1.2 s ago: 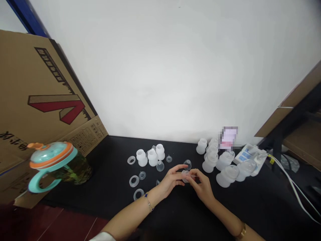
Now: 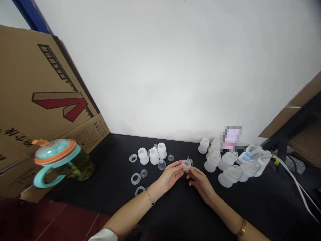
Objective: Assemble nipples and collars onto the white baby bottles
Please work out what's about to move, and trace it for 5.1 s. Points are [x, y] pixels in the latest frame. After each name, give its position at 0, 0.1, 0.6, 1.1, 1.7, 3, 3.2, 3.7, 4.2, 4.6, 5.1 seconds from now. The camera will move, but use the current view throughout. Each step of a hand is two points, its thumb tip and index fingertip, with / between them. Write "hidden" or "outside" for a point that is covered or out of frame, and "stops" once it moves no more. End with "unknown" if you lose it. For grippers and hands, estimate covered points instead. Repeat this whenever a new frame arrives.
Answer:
translucent collar with nipple: [186, 165] [186, 165] [187, 165] [186, 165] [187, 166] [183, 163] [183, 164] [184, 165] [182, 164] [185, 171] [182, 163]
white baby bottle: [204, 145] [204, 145] [204, 145] [204, 145] [204, 145] [204, 145] [204, 145] [205, 143] [194, 146] [185, 157] [180, 161]
left hand: [183, 165]/[184, 160] [183, 166]/[184, 161] [183, 167]/[185, 163] [175, 159]/[183, 162] [173, 158]/[183, 162] [181, 163]/[182, 160] [182, 164]/[182, 161] [183, 166]/[183, 162] [185, 170]/[183, 170] [186, 177]/[184, 174] [181, 167]/[182, 165]
right hand: [190, 168]/[187, 168] [191, 168]/[187, 170] [192, 167]/[189, 171] [193, 165]/[187, 165] [193, 165]/[187, 164] [192, 163]/[192, 152] [195, 153]/[196, 143] [201, 148]/[198, 145] [194, 141]/[192, 147] [186, 151]/[185, 162] [181, 169]/[177, 160]

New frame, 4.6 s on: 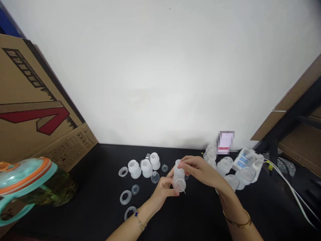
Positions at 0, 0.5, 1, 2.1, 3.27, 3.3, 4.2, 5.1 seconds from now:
translucent collar with nipple: [180, 185] [176, 177] [191, 168] [189, 180] [191, 179] [191, 179] [194, 171] [190, 173]
white baby bottle: [179, 171] [174, 175] [174, 174] [173, 175] [174, 178] [174, 178] [176, 182] [180, 187]
left hand: [181, 193]/[179, 189] [175, 180]/[177, 177] [174, 176]/[169, 159] [164, 167]/[175, 166] [172, 175]/[177, 172] [172, 175]/[177, 172] [175, 181]/[179, 176] [183, 192]/[185, 181]
right hand: [180, 163]/[179, 176] [175, 184]/[171, 173] [194, 161]/[189, 160] [194, 169]/[184, 166] [193, 170]/[186, 164] [193, 170]/[187, 164] [194, 164]/[187, 166] [194, 166]/[187, 167]

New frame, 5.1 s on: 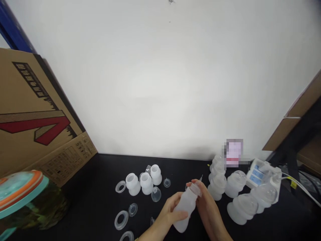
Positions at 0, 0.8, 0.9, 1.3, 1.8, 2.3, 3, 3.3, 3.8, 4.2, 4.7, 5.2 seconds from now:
translucent collar with nipple: [196, 189] [193, 189] [192, 188] [192, 189] [191, 190] stops
white baby bottle: [185, 210] [184, 216] [184, 215] [184, 215] [184, 216] stops
left hand: [189, 216]/[191, 200] [188, 206]/[191, 201] [188, 207]/[191, 201] [187, 207]/[191, 199] [187, 206]/[191, 200] [186, 205]/[190, 199] [187, 207]/[191, 199] [188, 206]/[189, 196] [185, 203]/[189, 195] stops
right hand: [200, 181]/[192, 182] [199, 183]/[187, 185] [198, 184]/[187, 185] [197, 187]/[187, 186] [196, 187]/[186, 187] [195, 188]/[185, 186] [195, 188]/[185, 185] [194, 188]/[185, 186] [194, 190]/[185, 183] [191, 192]/[185, 183] stops

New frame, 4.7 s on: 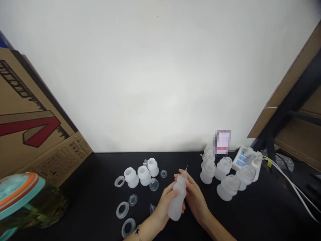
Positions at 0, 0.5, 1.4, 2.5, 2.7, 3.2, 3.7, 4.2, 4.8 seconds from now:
right hand: [186, 179]/[180, 171] [187, 178]/[180, 171] [188, 174]/[180, 172] [188, 175]/[183, 176] [188, 174]/[184, 176] [186, 176]/[183, 175] [185, 176]/[183, 179] [189, 174]/[181, 174] [187, 175]/[183, 177]

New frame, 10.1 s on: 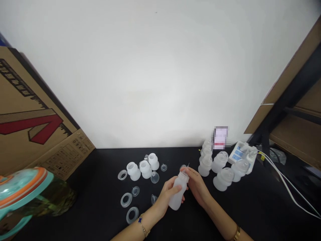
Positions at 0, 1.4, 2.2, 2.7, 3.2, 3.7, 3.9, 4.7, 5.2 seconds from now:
right hand: [185, 168]/[181, 171] [185, 170]/[187, 177] [185, 167]/[177, 171] [185, 168]/[178, 170] stops

